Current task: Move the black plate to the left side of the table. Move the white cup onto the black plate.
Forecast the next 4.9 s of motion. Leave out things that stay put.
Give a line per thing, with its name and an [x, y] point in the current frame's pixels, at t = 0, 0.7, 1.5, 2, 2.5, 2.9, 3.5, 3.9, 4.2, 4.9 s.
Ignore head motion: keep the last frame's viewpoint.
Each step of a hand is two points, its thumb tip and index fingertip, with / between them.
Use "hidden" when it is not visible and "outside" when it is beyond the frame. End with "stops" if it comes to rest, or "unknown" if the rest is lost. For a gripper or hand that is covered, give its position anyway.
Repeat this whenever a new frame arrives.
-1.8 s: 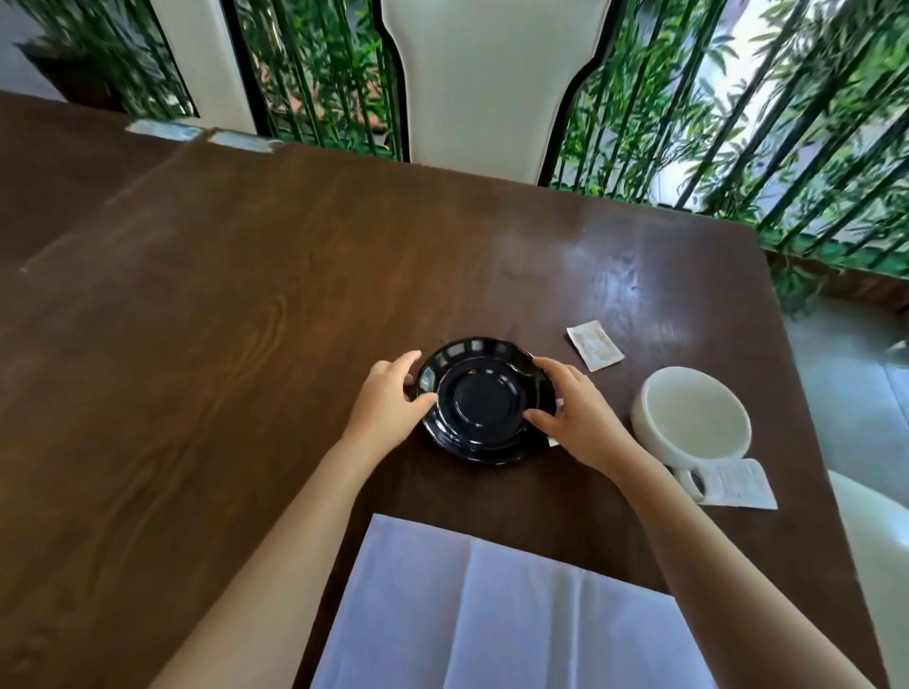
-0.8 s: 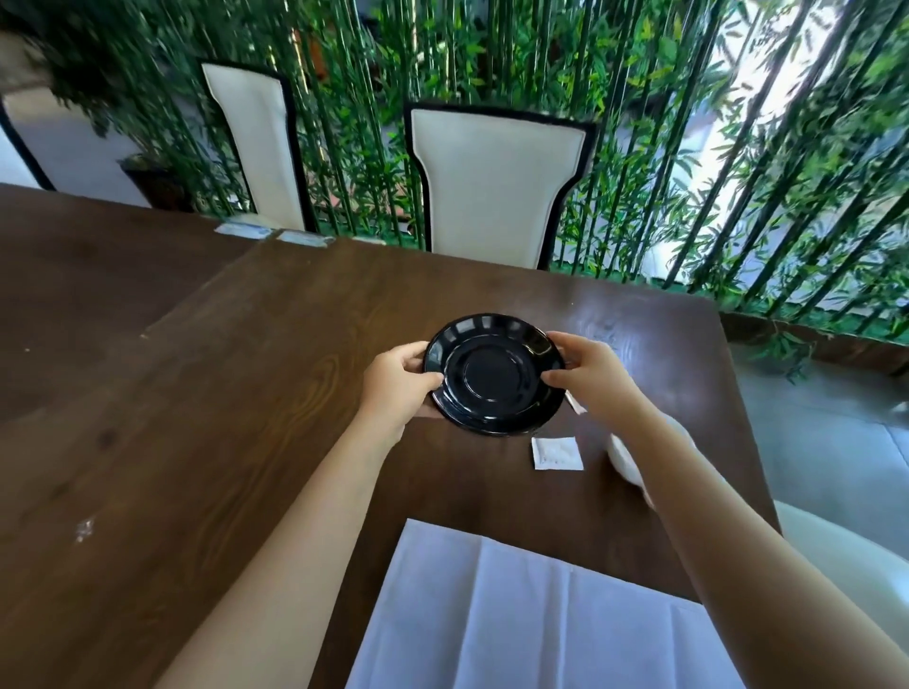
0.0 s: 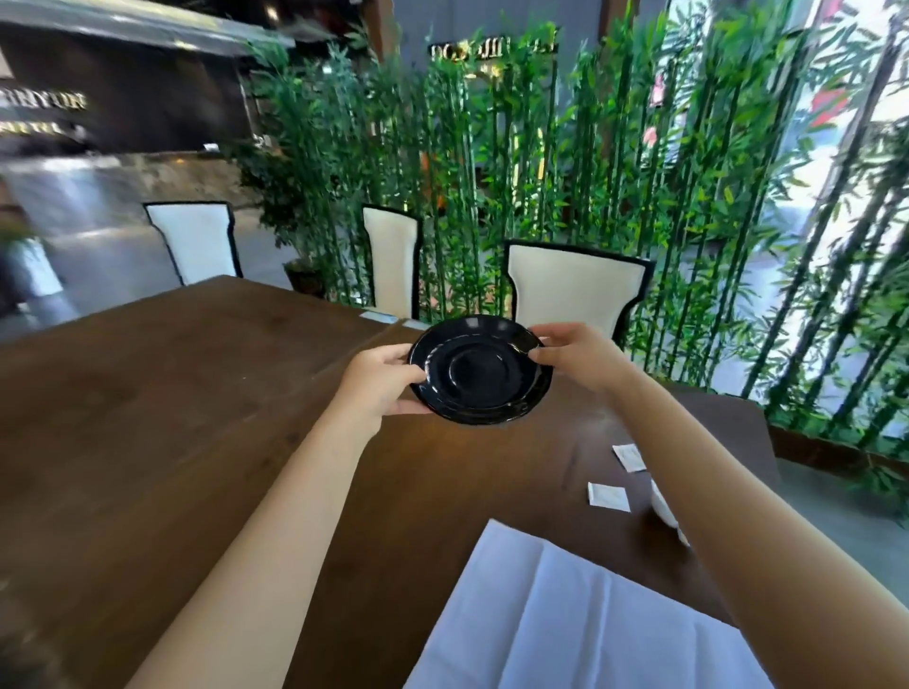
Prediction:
black plate: [480, 369] [274, 615] outside outside outside outside stops
white cup: [666, 504] [666, 504] [666, 504] [666, 504] [666, 504] [666, 504] [666, 504] [666, 504] [666, 504] [684, 499]
left hand: [429, 378]/[428, 350] [210, 656]/[206, 600] outside outside outside outside [431, 622]/[435, 611] [581, 574]/[577, 560] [632, 547]/[623, 525] [673, 523]/[659, 469]
right hand: [533, 360]/[517, 341] [353, 564]/[332, 553] outside outside outside [356, 683]/[350, 682] [530, 621]/[529, 626] [680, 606]/[679, 602] [716, 579]/[734, 565] [681, 533]/[702, 522]

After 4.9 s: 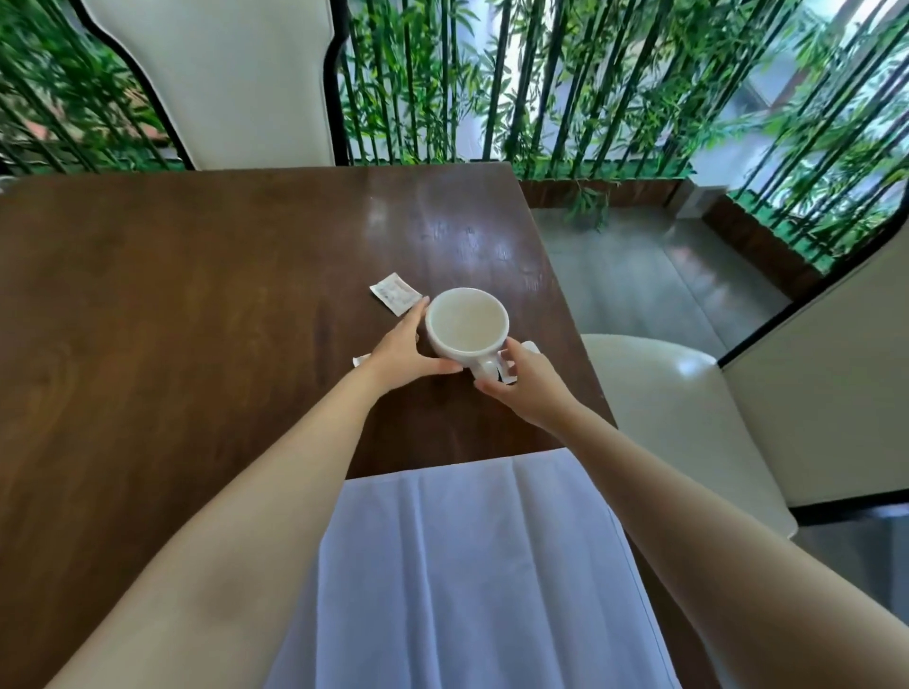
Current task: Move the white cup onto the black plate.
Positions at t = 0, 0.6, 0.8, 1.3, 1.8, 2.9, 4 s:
white cup: [467, 328] [467, 327] [463, 328] [396, 327] outside outside outside
left hand: [463, 366]/[430, 298] [470, 363]/[445, 307] [471, 363]/[441, 307] [409, 372]/[359, 300] outside outside outside
right hand: [474, 376]/[491, 347] [486, 360]/[487, 365] [486, 362]/[485, 368] [436, 365]/[429, 380] outside outside outside

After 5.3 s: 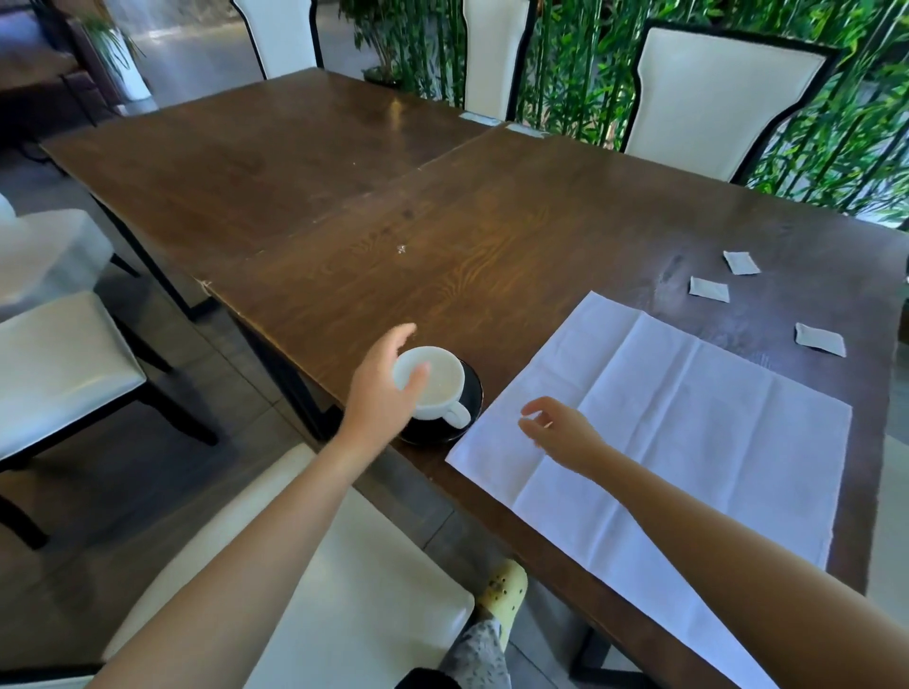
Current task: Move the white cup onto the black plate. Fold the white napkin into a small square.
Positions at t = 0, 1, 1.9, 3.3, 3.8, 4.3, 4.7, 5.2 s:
white cloth napkin: [656, 448] [656, 448] [617, 435] [562, 440] [556, 452] [579, 442] [589, 434] [581, 441]
left hand: [423, 360]/[411, 321] [595, 537]/[573, 476] [697, 511]/[677, 479] [459, 483]/[468, 491] [438, 489]/[405, 489] [480, 488]/[464, 476] [559, 436]/[523, 417] [545, 467]/[495, 463]
right hand: [519, 417]/[522, 413] [733, 646]/[719, 588] [761, 476]/[752, 473] [615, 319]/[611, 321] [581, 340]/[570, 330] [602, 331]/[596, 329] [589, 408]/[561, 383] [617, 374]/[592, 348]

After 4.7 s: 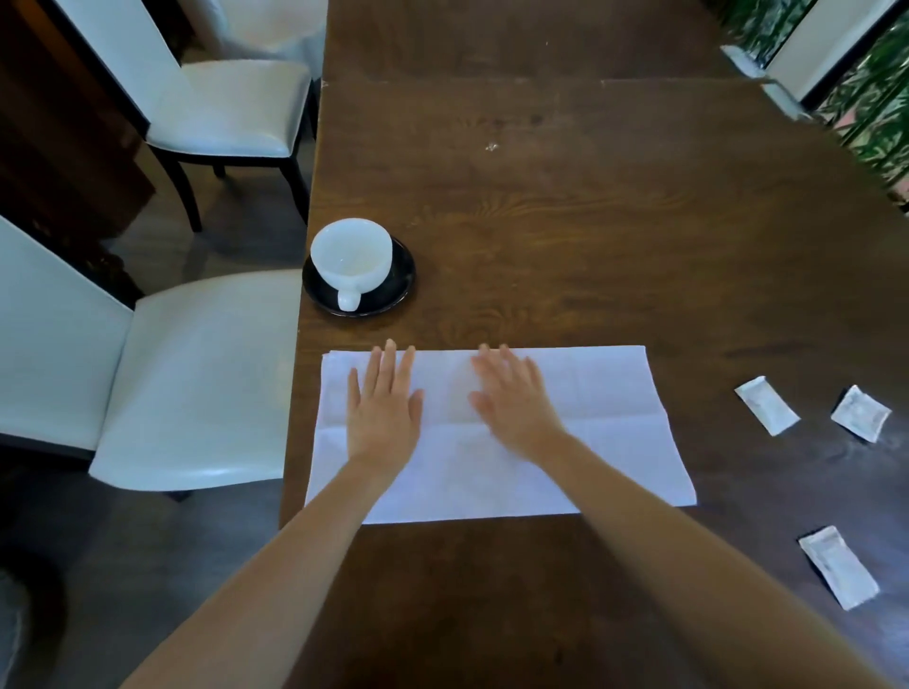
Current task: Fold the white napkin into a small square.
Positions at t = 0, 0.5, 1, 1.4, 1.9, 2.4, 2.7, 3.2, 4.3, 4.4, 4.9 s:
white cloth napkin: [497, 429] [490, 430] [489, 432] [487, 433] [497, 436] [496, 424] [485, 397] [475, 416] [455, 419] stops
left hand: [413, 384]/[402, 344] [382, 397]/[352, 360] [443, 444]/[425, 400] [371, 464]/[329, 418] [313, 531]/[355, 488] [302, 502]/[314, 503] [283, 411]/[287, 418] [251, 361]/[245, 364] [268, 490]/[273, 486] [274, 495]/[276, 487] [360, 419]/[347, 380]
right hand: [474, 391]/[478, 352] [540, 389]/[547, 350] [464, 463]/[463, 416] [572, 451]/[587, 402] [579, 506]/[578, 458] [616, 487]/[601, 481] [678, 406]/[669, 406] [657, 334]/[655, 334] [616, 427]/[598, 410] [614, 431]/[598, 411] [388, 433]/[389, 389]

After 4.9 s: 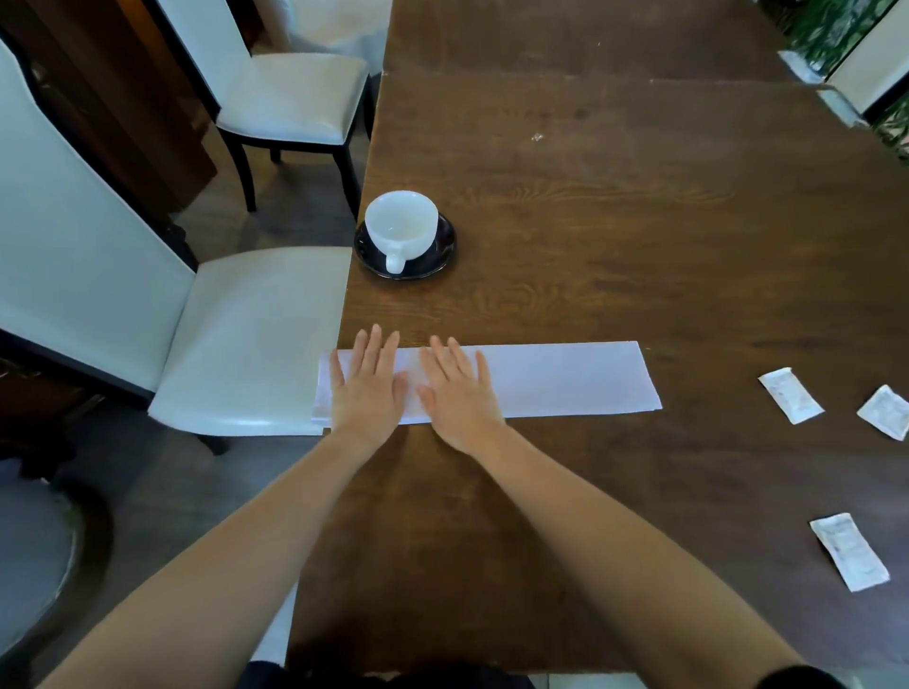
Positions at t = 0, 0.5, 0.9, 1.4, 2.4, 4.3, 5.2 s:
white cloth napkin: [487, 381] [486, 382] [486, 383] [490, 384] [493, 384] [587, 386] [562, 380]
left hand: [397, 369]/[388, 334] [403, 387]/[374, 349] [379, 406]/[354, 360] [335, 430]/[303, 397] [335, 389]/[336, 385] [626, 324]/[632, 327] [550, 402]/[530, 357]
right hand: [422, 383]/[426, 346] [507, 383]/[517, 343] [556, 375]/[568, 337] [401, 436]/[394, 420] [466, 410]/[471, 386] [501, 437]/[486, 432] [607, 381]/[626, 347]

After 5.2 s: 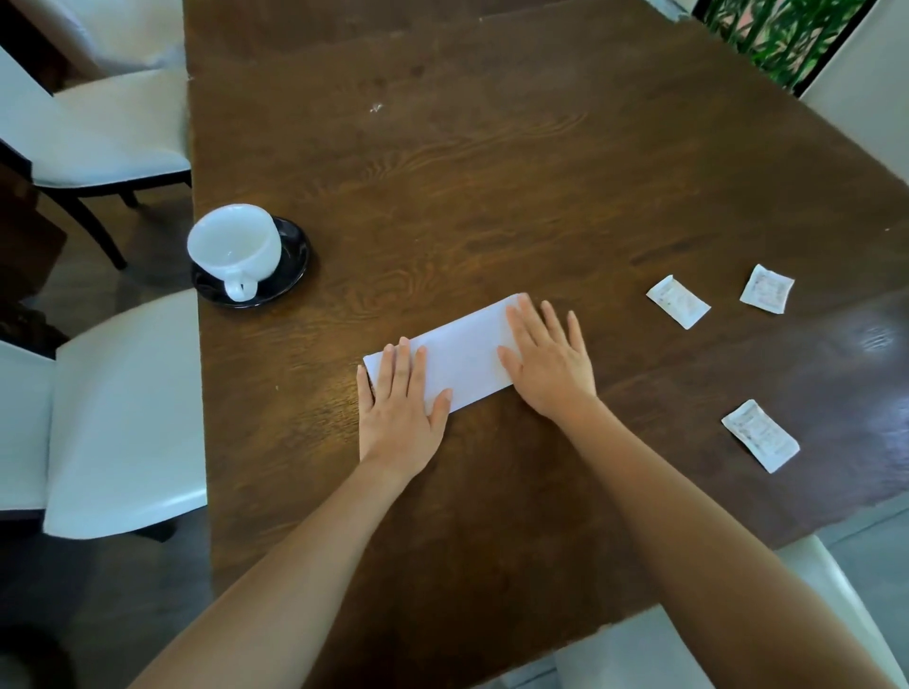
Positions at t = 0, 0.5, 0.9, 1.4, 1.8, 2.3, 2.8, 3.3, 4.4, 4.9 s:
white cloth napkin: [454, 359] [457, 364] [461, 368] [431, 377] [419, 384] [417, 386] [422, 393] [405, 380] [319, 370] [233, 376]
left hand: [445, 388]/[418, 345] [384, 379]/[353, 348] [379, 383]/[372, 373] [378, 387]/[380, 381] [382, 400]/[386, 384] [375, 384]/[391, 378] [386, 393]/[376, 373] [377, 353]/[358, 348] [293, 382]/[287, 368] [198, 382]/[192, 361]
right hand: [503, 345]/[513, 303] [551, 319]/[554, 299] [519, 337]/[529, 342] [472, 341]/[473, 331] [407, 421]/[414, 404] [387, 410]/[389, 379] [480, 362]/[480, 356] [441, 360]/[434, 390] [373, 364]/[361, 347] [280, 360]/[282, 324]

